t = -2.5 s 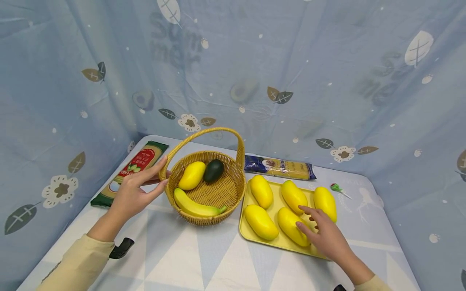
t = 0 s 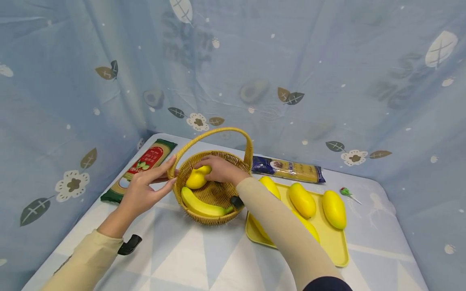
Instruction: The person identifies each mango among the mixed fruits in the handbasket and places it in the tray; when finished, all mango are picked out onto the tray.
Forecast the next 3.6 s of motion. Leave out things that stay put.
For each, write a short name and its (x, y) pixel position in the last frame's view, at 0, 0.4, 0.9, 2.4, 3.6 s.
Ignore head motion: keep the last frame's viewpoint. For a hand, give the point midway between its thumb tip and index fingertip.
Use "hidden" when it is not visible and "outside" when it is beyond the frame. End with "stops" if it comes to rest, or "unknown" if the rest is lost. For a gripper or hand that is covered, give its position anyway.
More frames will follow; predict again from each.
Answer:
yellow mango: (198, 177) (198, 180) (198, 181) (234, 183) (328, 216)
right hand: (197, 173) (197, 177) (197, 180) (232, 182) (323, 216)

